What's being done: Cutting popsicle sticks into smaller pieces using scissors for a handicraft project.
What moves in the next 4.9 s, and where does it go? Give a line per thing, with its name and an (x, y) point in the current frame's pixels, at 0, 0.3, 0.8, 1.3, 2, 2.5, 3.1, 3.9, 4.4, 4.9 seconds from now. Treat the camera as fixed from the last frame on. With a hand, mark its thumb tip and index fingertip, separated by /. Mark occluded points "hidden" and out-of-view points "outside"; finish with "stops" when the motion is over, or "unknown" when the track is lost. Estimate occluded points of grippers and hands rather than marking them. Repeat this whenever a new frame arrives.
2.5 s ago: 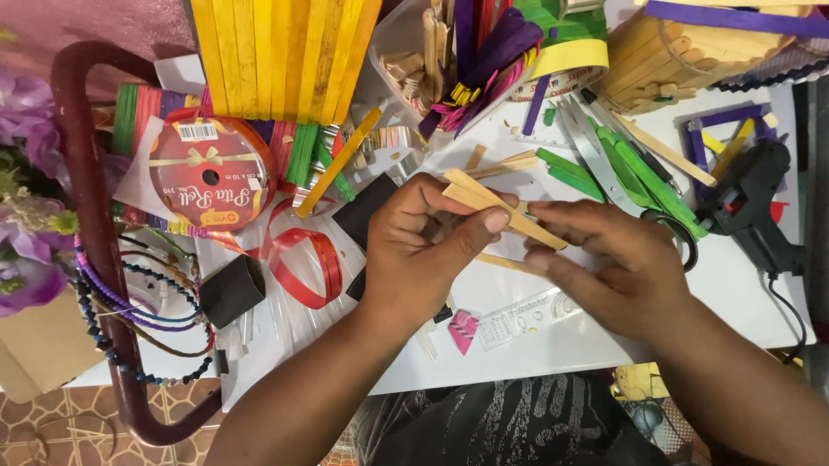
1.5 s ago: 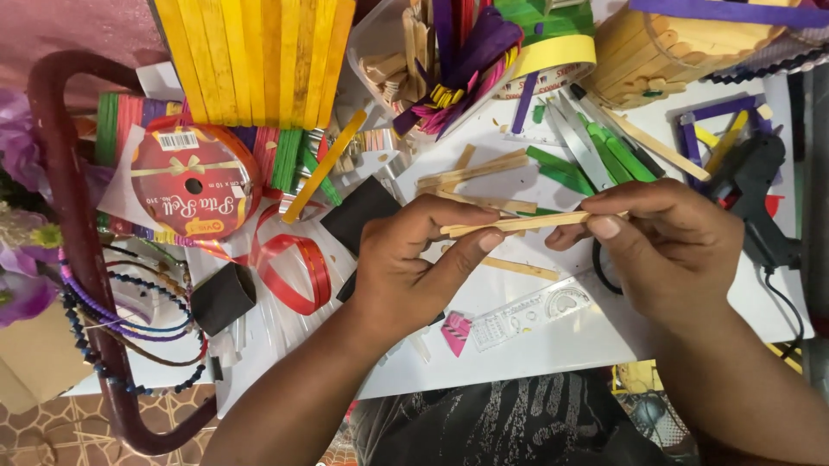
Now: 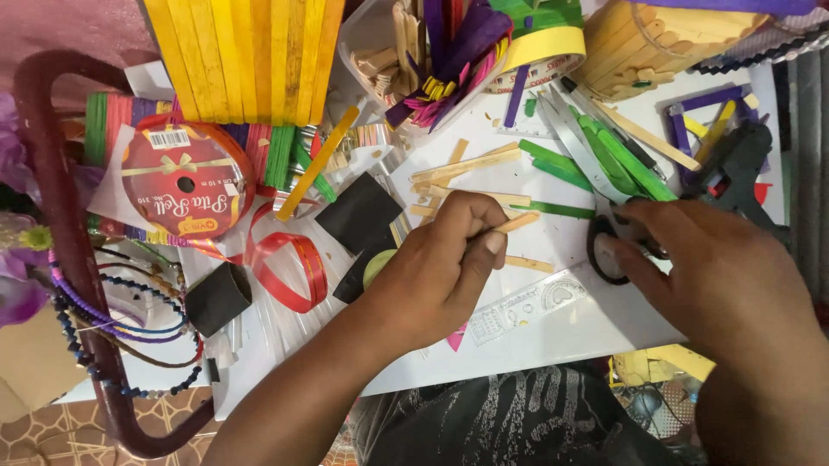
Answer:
black-handled scissors: (605, 205) (606, 206) (629, 260) (598, 271) (574, 276) (579, 278) (575, 274) (578, 275) (597, 262) (622, 224)
plain wooden popsicle stick: (508, 227) (500, 222) (499, 225) (510, 235) stops
plain wooden popsicle stick: (512, 224) (504, 219) (503, 224) (514, 234) stops
left hand: (496, 240)/(495, 228) (487, 236)/(501, 225) (485, 240)/(508, 222) (492, 252)/(507, 224) (496, 257)/(513, 237) (499, 258)/(518, 235) (498, 256)/(517, 236) (498, 254)/(512, 236) (506, 251)/(536, 198) (479, 235)/(467, 222)
right hand: (618, 250)/(634, 217) (616, 256)/(632, 192) (672, 322)/(648, 228) (596, 345)/(576, 258) (583, 346)/(564, 271) (584, 348)/(561, 269) (574, 338)/(564, 269) (578, 342)/(563, 271) (578, 319)/(577, 254) (562, 284)/(585, 221)

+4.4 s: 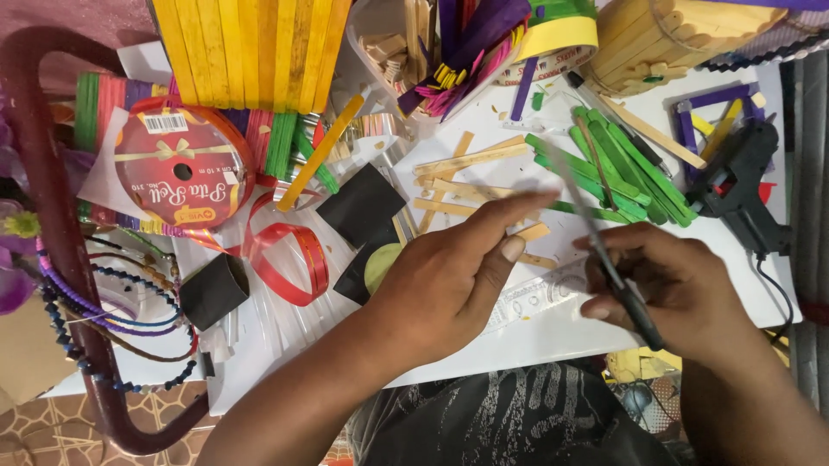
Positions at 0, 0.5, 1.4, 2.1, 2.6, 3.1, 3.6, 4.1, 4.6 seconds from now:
black-handled scissors: (605, 259) (633, 221) (602, 232) (584, 258) (583, 256) (623, 239) (613, 204) (602, 175) (602, 175)
plain wooden popsicle stick: (525, 234) (523, 234) (519, 226) (529, 221) (529, 221) (504, 201) (497, 188) (492, 165) (510, 184)
plain wooden popsicle stick: (527, 233) (523, 234) (524, 223) (533, 219) (533, 219) (509, 198) (508, 192) hidden hidden
plain wooden popsicle stick: (534, 260) (534, 260) (534, 260) (534, 260) (534, 260) (534, 260) (534, 260) (498, 257) (541, 248)
left hand: (517, 246)/(549, 192) (492, 229)/(480, 215) (485, 251)/(500, 219) (486, 248)/(520, 208) (489, 252)/(522, 204) (482, 220)/(495, 196) (469, 195)/(489, 184) (479, 185)/(492, 174) (487, 198)/(507, 187)
right hand: (583, 317)/(583, 251) (569, 281)/(593, 218) (573, 281)/(581, 218) (584, 323)/(568, 258) (576, 323)/(569, 259) (617, 287)/(640, 238) (616, 247)/(633, 205) (526, 261)/(544, 254) (612, 243)/(578, 226)

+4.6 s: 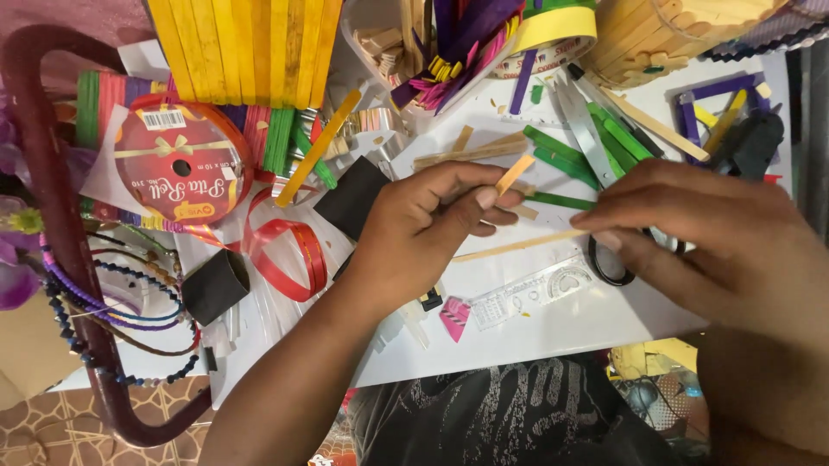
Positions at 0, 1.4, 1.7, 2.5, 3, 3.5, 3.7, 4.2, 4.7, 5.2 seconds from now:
plain wooden popsicle stick: (508, 180) (526, 200) (533, 175) (562, 185) (562, 174) (556, 171) (557, 168) (568, 171) (519, 217) (514, 226)
plain wooden popsicle stick: (521, 243) (567, 107) (557, 77) (582, 71) (669, 39) (655, 35) (616, 44) (595, 65) (545, 125) (530, 169)
left hand: (485, 194)/(505, 183) (498, 219)/(491, 206) (490, 202)/(484, 175) (485, 209)/(480, 196) (484, 201)/(478, 190) (490, 211)/(478, 186) (487, 203)/(484, 178) (484, 201)/(484, 179) (501, 233)/(501, 218) (508, 237)/(504, 224)
right hand: (611, 240)/(576, 222) (569, 208)/(555, 180) (615, 167)/(609, 147) (627, 184)/(615, 161) (625, 169)/(626, 157) (628, 161)/(623, 153) (636, 158)/(631, 146) (637, 165)/(632, 154) (597, 215)/(585, 196) (547, 240)/(534, 229)

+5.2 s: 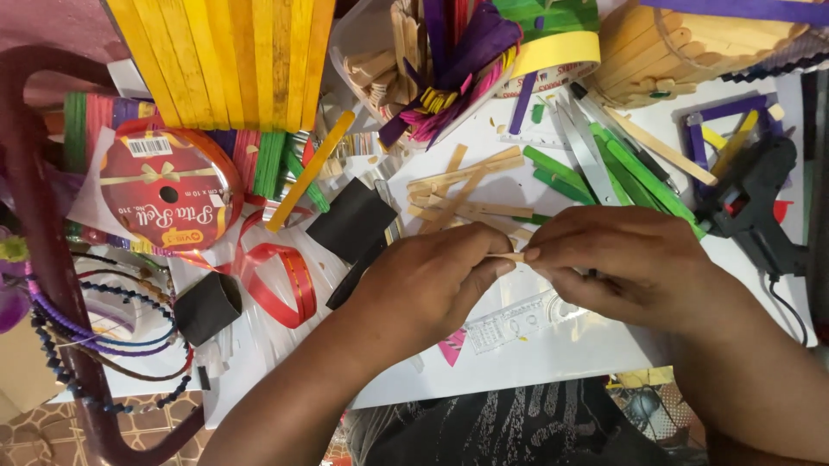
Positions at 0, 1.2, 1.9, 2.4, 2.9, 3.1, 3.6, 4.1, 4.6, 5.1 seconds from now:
black-handled scissors: (604, 192) (639, 242) (599, 298) (594, 295) (594, 298) (594, 299) (586, 289) (583, 256) (638, 228) (592, 259)
plain wooden popsicle stick: (510, 258) (498, 239) (517, 262) (515, 263) (516, 264) (518, 265) (516, 263) (482, 242) (493, 249) (545, 268)
plain wooden popsicle stick: (513, 258) (503, 237) (521, 261) (519, 261) (520, 263) (522, 263) (520, 260) (484, 238) (493, 249) (548, 267)
left hand: (504, 269)/(501, 254) (480, 262)/(489, 248) (496, 286)/(512, 256) (490, 291)/(512, 257) (490, 289)/(512, 259) (490, 291)/(518, 258) (491, 289)/(516, 255) (486, 262)/(498, 223) (459, 247)/(431, 234) (531, 283)/(536, 260)
right hand: (545, 273)/(531, 263) (657, 309)/(653, 225) (614, 389)/(584, 284) (607, 376)/(581, 279) (601, 373)/(581, 288) (604, 372)/(583, 287) (583, 357)/(585, 286) (541, 320)/(557, 261) (559, 283)/(604, 227) (558, 288)/(572, 233)

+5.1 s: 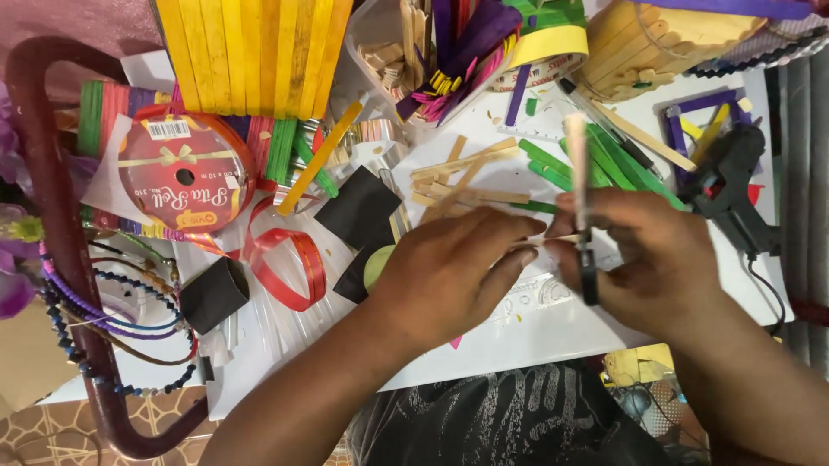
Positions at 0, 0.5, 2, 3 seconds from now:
black-handled scissors: (584, 233) (581, 256) (576, 259) (603, 235)
plain wooden popsicle stick: (541, 241) (518, 224) (519, 228) (465, 222)
plain wooden popsicle stick: (544, 239) (521, 222) (523, 226) (465, 222)
left hand: (529, 253)/(534, 231) (493, 244)/(511, 213) (497, 245)/(519, 218) (468, 224)/(468, 206)
right hand: (554, 263)/(565, 209) (585, 328)/(568, 247) (565, 319)/(565, 258) (610, 267)/(625, 221)

